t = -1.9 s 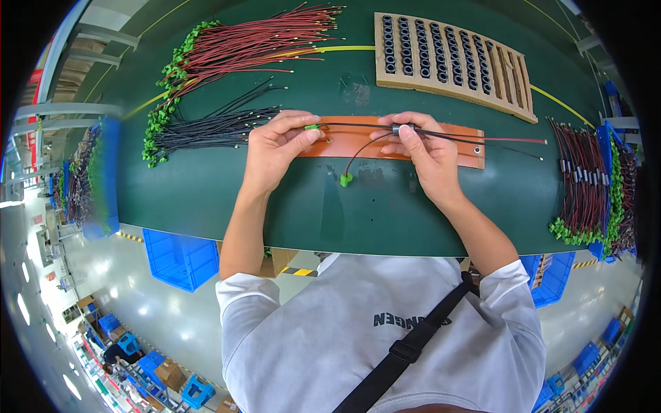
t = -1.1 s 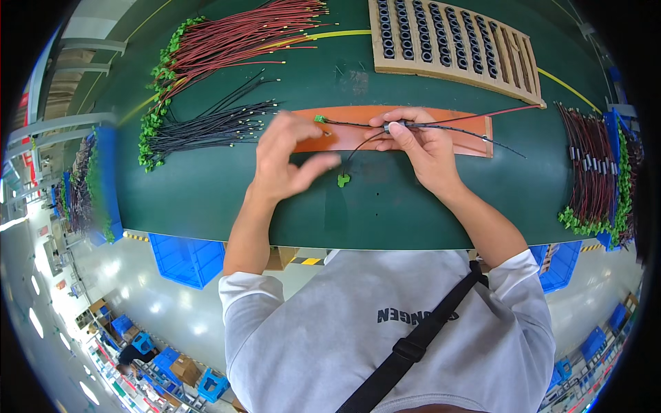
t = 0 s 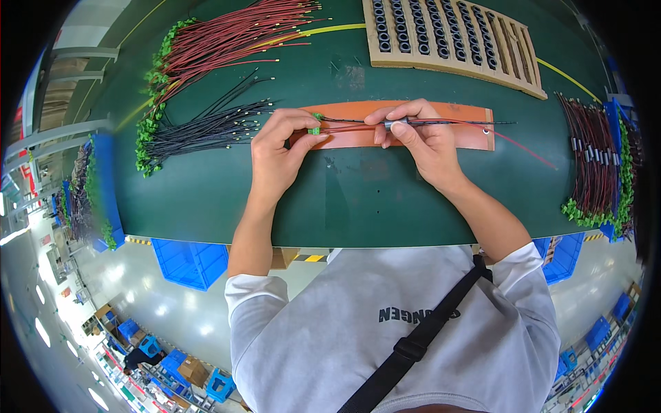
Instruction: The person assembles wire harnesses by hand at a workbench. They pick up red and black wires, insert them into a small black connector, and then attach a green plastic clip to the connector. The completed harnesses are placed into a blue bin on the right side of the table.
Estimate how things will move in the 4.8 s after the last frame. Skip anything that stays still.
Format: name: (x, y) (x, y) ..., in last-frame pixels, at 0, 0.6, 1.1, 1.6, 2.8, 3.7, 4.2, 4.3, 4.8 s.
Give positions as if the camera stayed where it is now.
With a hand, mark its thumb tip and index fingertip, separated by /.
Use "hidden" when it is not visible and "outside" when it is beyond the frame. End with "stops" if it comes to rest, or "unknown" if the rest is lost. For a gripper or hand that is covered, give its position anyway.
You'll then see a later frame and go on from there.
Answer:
red and black wire harness with ferrite sleeve: (393, 125) (383, 121) (386, 127) (383, 129) (374, 131) (388, 131) (394, 118) stops
left hand: (319, 134)/(316, 123) (322, 134)/(311, 108) (356, 129)/(378, 106) (269, 100)/(272, 84) (351, 145)/(344, 140) (388, 135)/(389, 123) (413, 121)/(412, 125) stops
right hand: (395, 124)/(390, 117) (381, 126)/(368, 109) (373, 134)/(371, 127) (373, 129)/(374, 128) (375, 116)/(374, 120) (459, 105)/(449, 104) (450, 110)/(443, 112) (448, 112)/(442, 115) (445, 112)/(440, 120)

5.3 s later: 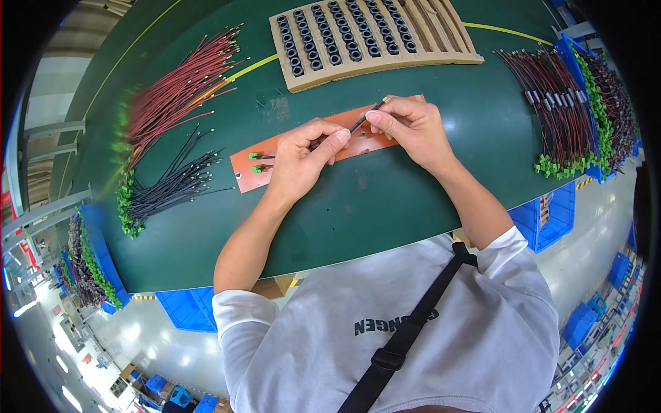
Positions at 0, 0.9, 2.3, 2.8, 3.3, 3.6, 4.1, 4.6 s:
red and black wire harness with ferrite sleeve: (324, 141) (324, 146) (330, 141) (350, 133) (350, 133) (373, 126) (396, 121) (396, 109)
left hand: (344, 134)/(347, 137) (309, 154)/(313, 143) (328, 143)/(319, 136) (350, 138)/(338, 121) (352, 140)/(342, 116) (365, 127)/(367, 106) (389, 120)/(385, 128) (396, 115)/(389, 129)
right hand: (369, 115)/(370, 123) (381, 122)/(388, 123) (375, 127)/(385, 128) (395, 120)/(407, 124) (401, 116)/(412, 124) (402, 115)/(414, 123) (401, 117)/(414, 125) (399, 108)/(404, 111)

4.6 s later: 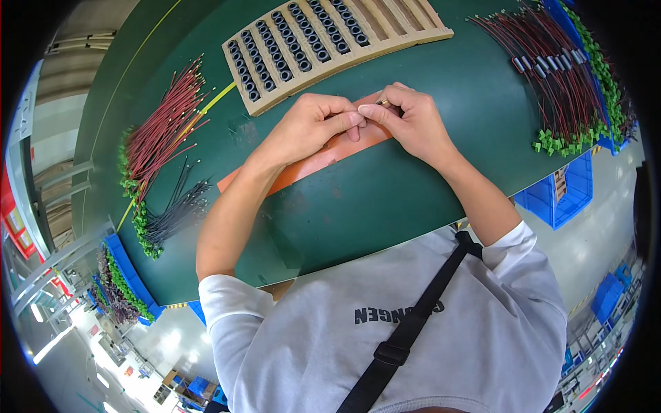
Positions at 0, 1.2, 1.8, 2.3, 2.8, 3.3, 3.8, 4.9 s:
red and black wire harness with ferrite sleeve: (360, 112) (308, 156) (322, 154) (313, 146) (314, 156) (311, 155) (315, 151) (379, 69)
left hand: (359, 118)/(356, 134) (310, 165)/(319, 143) (315, 164)/(323, 146) (311, 161)/(317, 136) (310, 169)/(315, 146) (306, 161)/(314, 142) (311, 159)/(320, 146) (256, 181)/(229, 187)
right hand: (362, 111)/(371, 111) (351, 146)/(374, 141) (359, 97)/(379, 110) (346, 102)/(329, 122) (351, 97)/(335, 115) (353, 94)/(331, 104) (358, 104)/(341, 124) (417, 50)/(378, 53)

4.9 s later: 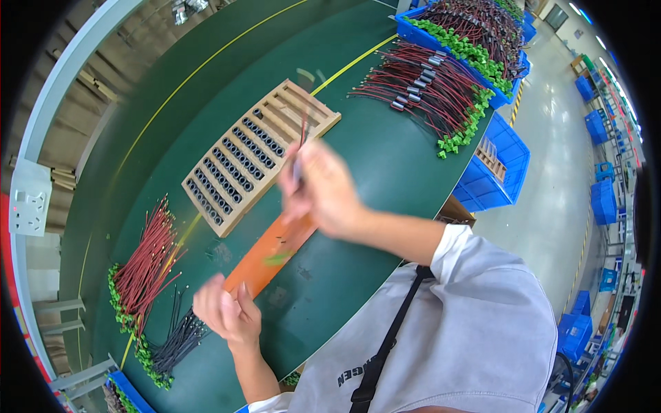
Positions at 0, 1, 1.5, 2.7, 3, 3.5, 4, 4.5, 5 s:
red and black wire harness with ferrite sleeve: (297, 168) (441, 60) (446, 60) hidden hidden hidden hidden hidden hidden
red wire with green clip: hidden hidden hidden hidden hidden (140, 262) (116, 279) (122, 307) (154, 296)
left hand: (241, 282)/(222, 283) (281, 266)/(282, 259) (280, 267)/(282, 260) (284, 268)/(285, 255) (204, 284)/(202, 273) (136, 267)/(135, 256) (95, 282)/(92, 280) (117, 320)/(113, 315) (141, 296)/(140, 294)
right hand: (310, 144)/(290, 157) (466, 68)/(467, 61) (471, 74)/(462, 67) (269, 111)/(264, 101) (265, 102)/(267, 94) stops

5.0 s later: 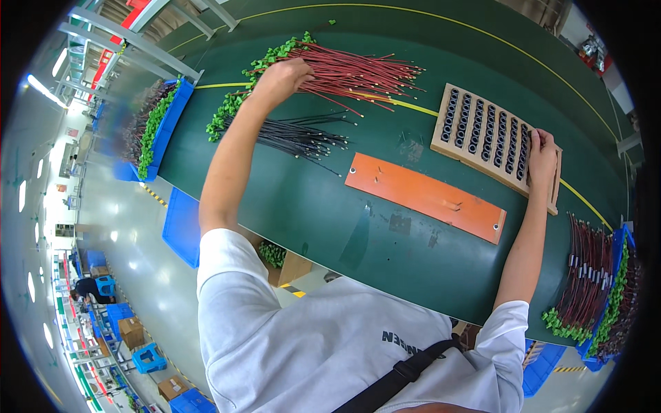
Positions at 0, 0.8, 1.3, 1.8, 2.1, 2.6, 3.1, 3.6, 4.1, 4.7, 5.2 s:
red wire with green clip: (315, 91) (275, 142) (240, 85) (221, 58) (389, 89) (460, 195) (455, 188) (457, 188) (458, 195) (458, 198) (461, 200)
black wire with green clip: hidden (276, 136) (236, 104) (234, 72) (314, 103) (461, 197) (457, 189) (458, 189) (457, 197) (457, 199) (461, 201)
dark ferrite sleeve: (533, 135) (533, 135) (533, 135) (531, 135) (524, 153) (499, 207) (514, 187) (522, 189) (515, 190) (501, 193) (488, 196)
left hand: (308, 77)/(308, 75) (267, 140)/(274, 132) (233, 88)/(237, 80) (205, 47)/(209, 40) (387, 84)/(391, 93) (447, 193)/(444, 208) (447, 191)/(444, 202) (446, 191)/(443, 194) (447, 198)/(442, 202) (450, 198)/(445, 207) (450, 200)/(444, 209)
right hand: (535, 130)/(537, 130) (534, 129)/(537, 129) (534, 129)/(537, 128) (534, 127)/(536, 127) (529, 151)/(523, 140) (499, 186)/(480, 176) (513, 184)/(507, 165) (526, 187)/(519, 168) (519, 187)/(511, 168) (506, 189)/(499, 169) (503, 190)/(484, 181)

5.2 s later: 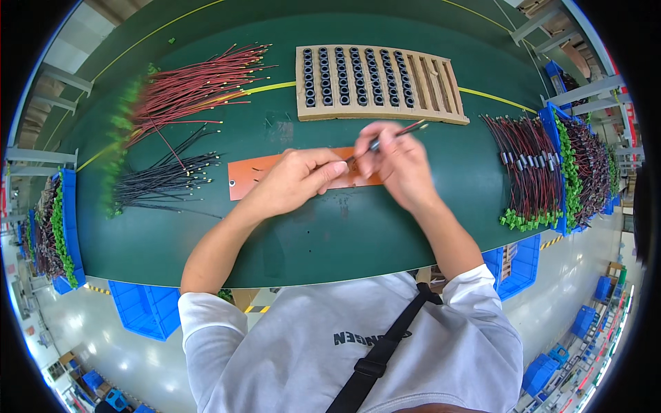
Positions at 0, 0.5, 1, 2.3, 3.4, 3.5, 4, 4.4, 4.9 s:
red wire with green clip: (353, 158) (365, 147) (326, 156) (323, 159) (315, 164) (336, 155) (260, 155) (247, 164) (278, 121)
black wire with green clip: (353, 159) (365, 149) (334, 157) (332, 158) (339, 153) (317, 151) (263, 156) (245, 161) (276, 121)
dark ferrite sleeve: (375, 145) (343, 155) (315, 162) (308, 166) (306, 168) (301, 174) stops
left hand: (340, 164)/(340, 175) (308, 172)/(311, 173) (247, 183)/(248, 166) (250, 187)/(248, 176) (253, 186)/(254, 161) (268, 195)/(284, 178) (212, 145)/(220, 124) (177, 165)/(182, 156) (269, 180)/(268, 179)
right hand: (394, 126)/(370, 126) (348, 150)/(331, 147) (318, 156)/(306, 152) (311, 160)/(298, 158) (295, 174)/(288, 164) (289, 181)/(284, 173) (282, 176)/(281, 177) (282, 179)/(283, 177) (299, 157)/(298, 165)

